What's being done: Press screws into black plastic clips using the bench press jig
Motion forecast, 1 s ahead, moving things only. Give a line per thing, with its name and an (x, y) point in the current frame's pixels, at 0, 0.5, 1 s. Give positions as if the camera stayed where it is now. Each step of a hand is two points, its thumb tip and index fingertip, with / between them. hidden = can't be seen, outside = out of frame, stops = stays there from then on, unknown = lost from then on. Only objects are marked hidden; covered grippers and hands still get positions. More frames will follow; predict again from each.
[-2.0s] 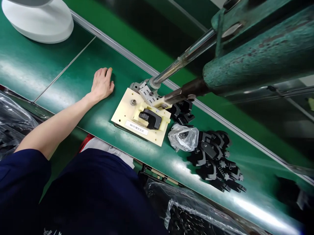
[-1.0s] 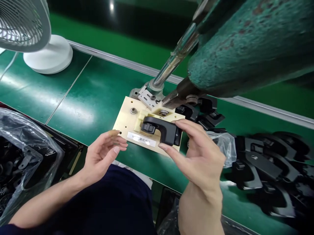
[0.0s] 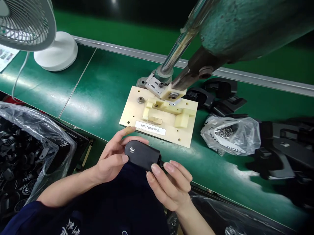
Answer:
black plastic clip with wheel: (143, 155) (137, 166) (137, 164)
right hand: (150, 167)/(146, 176) (134, 180)/(128, 183) (138, 179)/(132, 178)

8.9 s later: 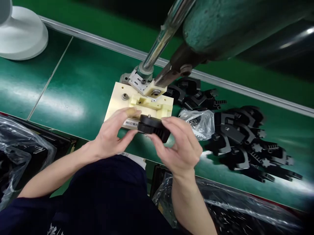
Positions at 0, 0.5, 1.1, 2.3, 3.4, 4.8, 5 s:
black plastic clip housing: (155, 126) (148, 108) stops
black plastic wheel: (146, 128) (141, 109) stops
small metal screw: hidden hidden hidden (216, 126) (165, 151) (137, 148) (146, 127)
left hand: (134, 128)/(140, 106) (134, 108)/(140, 97) (121, 112)/(125, 100) (118, 124)/(119, 108) (153, 145)/(151, 132) (134, 148)/(147, 133) (132, 126)/(140, 108)
right hand: (149, 129)/(159, 119) (143, 112)/(146, 101) (198, 124)/(197, 120) (216, 127)/(214, 121) (167, 155)/(165, 158) (138, 146)/(139, 150) (145, 126)/(144, 131)

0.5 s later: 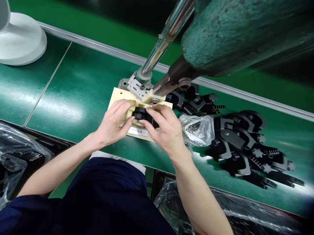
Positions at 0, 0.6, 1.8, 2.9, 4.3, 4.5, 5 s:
small metal screw: hidden hidden (215, 133) (164, 161) (135, 158) (144, 136) (143, 105)
left hand: (132, 116)/(138, 105) (119, 119)/(123, 107) (116, 132)/(116, 117) (152, 155)/(149, 140) (132, 157)/(145, 143) (129, 134)/(138, 117) (134, 105)/(142, 84)
right hand: (141, 118)/(144, 108) (197, 130)/(196, 126) (215, 133)/(213, 128) (166, 165)/(163, 169) (136, 154)/(137, 159) (143, 135)/(142, 140) (144, 104)/(140, 108)

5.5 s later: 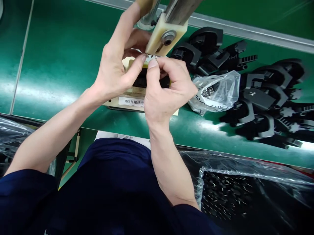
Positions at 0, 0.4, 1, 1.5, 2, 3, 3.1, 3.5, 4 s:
small metal screw: (150, 56) (151, 55) (154, 54) (155, 55) (156, 54) (153, 52) (152, 52) (157, 50) (157, 50)
left hand: (149, 54)/outside (159, 52)/outside (167, 50)/outside (158, 59)/outside (155, 59)/outside (154, 58)/outside (154, 57)/outside (162, 59)/(171, 2) (159, 58)/outside
right hand: (158, 54)/(146, 61) (153, 54)/(147, 60) (162, 50)/(153, 62) (160, 51)/(155, 63) (160, 48)/(157, 63) (159, 46)/(155, 64) (159, 46)/(156, 63) (161, 43)/(157, 56) (161, 40)/(158, 55)

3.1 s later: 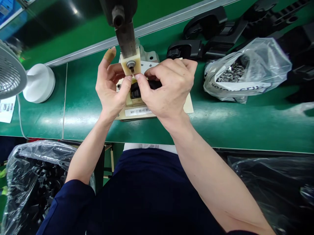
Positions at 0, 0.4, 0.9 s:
left hand: (131, 80)/(107, 43) (135, 81)/(120, 55) (132, 81)/(116, 53)

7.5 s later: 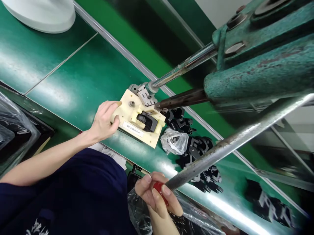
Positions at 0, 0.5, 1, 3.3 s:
black plastic clip housing: (148, 121) (148, 121) (148, 121) (123, 144)
black plastic wheel: (142, 118) (142, 118) (142, 118) (113, 145)
left hand: (115, 114)/(121, 104) (97, 112)/(100, 107) (95, 113)/(99, 107) (103, 139)/(101, 121)

